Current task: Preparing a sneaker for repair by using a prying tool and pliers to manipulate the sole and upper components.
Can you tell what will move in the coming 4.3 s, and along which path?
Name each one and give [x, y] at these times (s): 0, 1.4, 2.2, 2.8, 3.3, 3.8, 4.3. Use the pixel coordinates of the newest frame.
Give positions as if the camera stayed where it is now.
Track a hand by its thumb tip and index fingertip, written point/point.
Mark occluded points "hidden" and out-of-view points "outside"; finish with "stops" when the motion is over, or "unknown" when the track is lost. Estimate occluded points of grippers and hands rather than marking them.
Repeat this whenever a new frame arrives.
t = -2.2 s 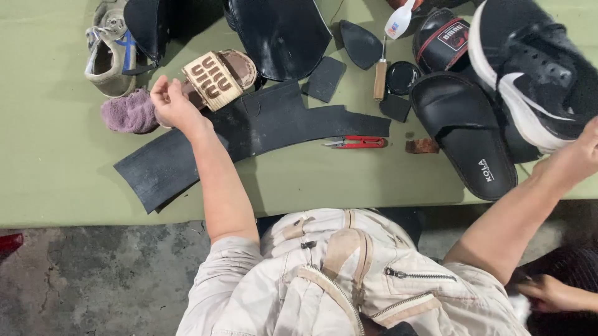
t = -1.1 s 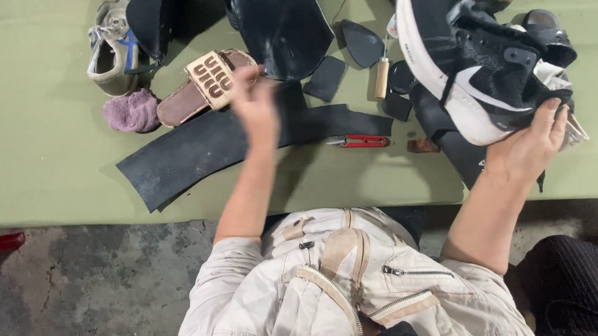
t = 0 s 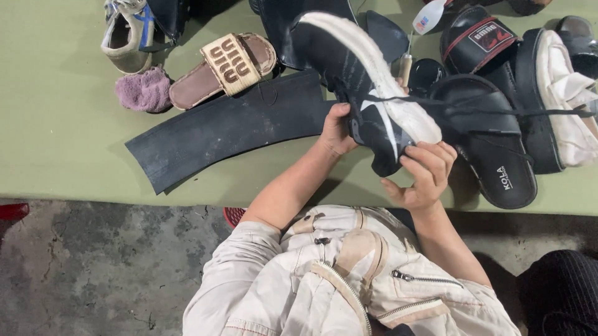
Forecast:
black sneaker with white sole: [369, 89] [368, 100] [381, 77] [388, 90] [409, 77] [418, 82] [438, 87]
left hand: [349, 108]/[376, 93] [356, 108]/[376, 101] [367, 92]/[366, 84] [391, 113]/[353, 80] [396, 130]/[373, 72] [380, 126]/[377, 71] [381, 132]/[395, 81]
right hand: [376, 184]/[400, 160] [404, 135]/[407, 138] [416, 145]/[444, 126] [428, 122]/[439, 105] [449, 88]/[440, 70] [466, 65]/[471, 91] [532, 24]/[544, 31]

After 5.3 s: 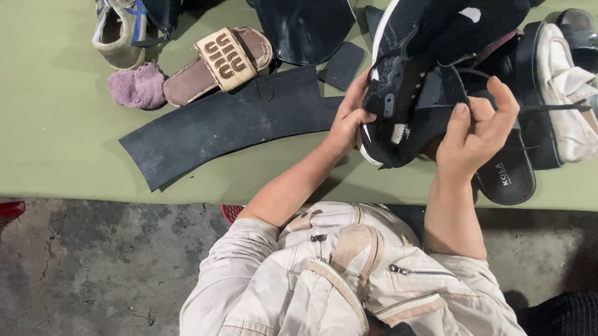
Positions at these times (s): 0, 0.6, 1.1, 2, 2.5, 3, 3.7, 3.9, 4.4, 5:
black sneaker with white sole: [420, 75] [386, 78] [379, 77] [384, 73] [391, 64] [389, 74] [371, 70] [392, 62] [372, 92] [319, 116]
left hand: [372, 116]/[375, 67] [353, 105]/[366, 82] [364, 103]/[371, 91] [380, 100]/[362, 73] [382, 98]/[366, 70] [361, 91]/[365, 83] [365, 103]/[362, 79] [373, 119]/[377, 100] [294, 88]/[292, 57] [262, 107]/[258, 96]
right hand: [469, 102]/[490, 84] [400, 128]/[414, 98] [388, 127]/[407, 97] [406, 105]/[436, 66] [479, 95]/[479, 94] [592, 125]/[590, 120] [387, 139]/[417, 102] [439, 123]/[443, 95] [428, 105]/[422, 93] [445, 97]/[447, 92]

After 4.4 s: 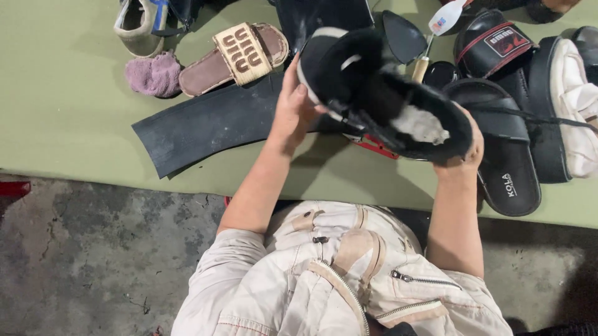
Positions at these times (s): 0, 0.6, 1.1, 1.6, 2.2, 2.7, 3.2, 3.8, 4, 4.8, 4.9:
black sneaker with white sole: [383, 98] [329, 119] [330, 121] [331, 121] [331, 134] [347, 152] stops
wooden-handled awl: [420, 67] [420, 67] [413, 72] [446, 116] [403, 169] [411, 185] [375, 182] stops
left hand: [308, 89]/[307, 58] [273, 106]/[270, 95] [274, 111]/[270, 95] [275, 113]/[272, 97] [277, 163]/[267, 127] [329, 195]/[328, 134] [341, 195]/[328, 157] [345, 140]/[348, 135] [350, 136]/[349, 136] [332, 146]/[333, 144] [332, 148]/[332, 146]
right hand: [438, 114]/[433, 102] [457, 107]/[458, 102] [409, 87]/[423, 61] [448, 124]/[438, 96] [411, 183]/[400, 161] [422, 196]/[402, 180] [373, 189]/[370, 175] [373, 187]/[375, 181] [372, 188]/[376, 182] stops

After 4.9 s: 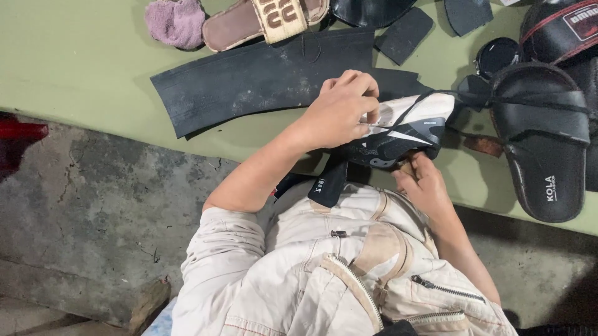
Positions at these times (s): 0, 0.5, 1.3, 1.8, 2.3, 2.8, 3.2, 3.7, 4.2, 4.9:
black sneaker with white sole: [385, 133] [387, 136] [385, 133] [376, 132] [378, 120] [381, 105] [381, 116] [384, 120] stops
wooden-handled awl: [406, 166] [406, 167] [406, 165] [405, 164] [407, 163] [410, 147] [413, 156] [408, 162] [407, 163] [403, 158]
left hand: [366, 128]/[366, 126] [372, 120]/[367, 123] [358, 115]/[355, 120] [358, 97]/[358, 99] [370, 135]/[388, 102] [394, 121]/[384, 88] [369, 131]/[374, 109] [392, 170]/[399, 123] [344, 96]/[311, 53] [385, 150]/[383, 107]
right hand: [397, 172]/[406, 172] [399, 172]/[404, 173] [397, 171]/[404, 169] [396, 171]/[403, 170] [402, 168]/[411, 150] [410, 157]/[423, 121] [413, 162]/[414, 141] [408, 170]/[403, 153] [400, 165]/[405, 166] [401, 155]/[395, 155]

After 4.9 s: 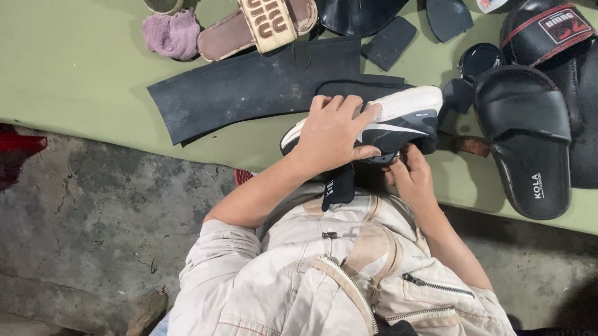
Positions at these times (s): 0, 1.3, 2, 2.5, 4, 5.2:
black sneaker with white sole: [372, 126] [376, 127] [370, 128] [379, 123] [359, 86] [387, 108]
wooden-handled awl: [396, 161] [395, 159] [398, 162] [400, 153] [425, 148] [481, 166]
left hand: [377, 152]/[374, 110] [373, 173]/[378, 114] [339, 110]/[349, 98] [363, 166]/[369, 93] [342, 64]/[343, 54] [330, 128]/[293, 59]
right hand: [394, 157]/[389, 157] [389, 156]/[393, 157] [395, 167]/[403, 162] [397, 156]/[404, 162] [425, 156]/[426, 138] [456, 146]/[476, 159]

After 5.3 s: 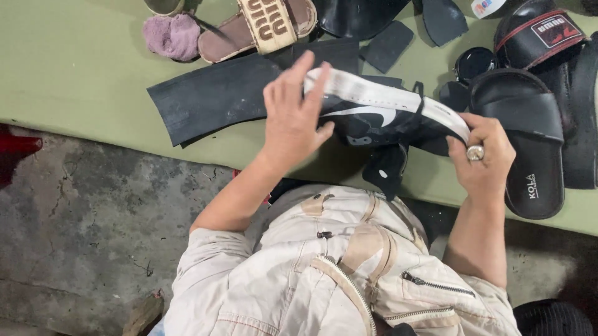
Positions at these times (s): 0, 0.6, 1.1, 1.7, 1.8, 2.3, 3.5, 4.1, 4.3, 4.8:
black sneaker with white sole: [383, 112] [385, 110] [391, 107] [398, 117] stops
wooden-handled awl: [475, 152] [498, 150] [384, 177] [392, 173] [392, 170] [398, 169] [400, 155] [404, 152] [406, 147] [406, 147]
left hand: [332, 123]/[325, 67] [367, 105]/[380, 94] [371, 106]/[384, 89] [382, 130]/[396, 107] [383, 131]/[396, 106] [399, 91]/[401, 87] [394, 95]/[390, 102] [397, 83]/[384, 95] [397, 85]/[383, 96] [398, 89]/[386, 100]
right hand: [451, 134]/[471, 147] [480, 138]/[485, 135] [383, 173]/[378, 144] [405, 160]/[406, 140] [402, 157]/[402, 141] [403, 150]/[401, 141] [403, 148]/[401, 148] [402, 153]/[399, 142] [402, 147]/[396, 140] [401, 143]/[400, 145]

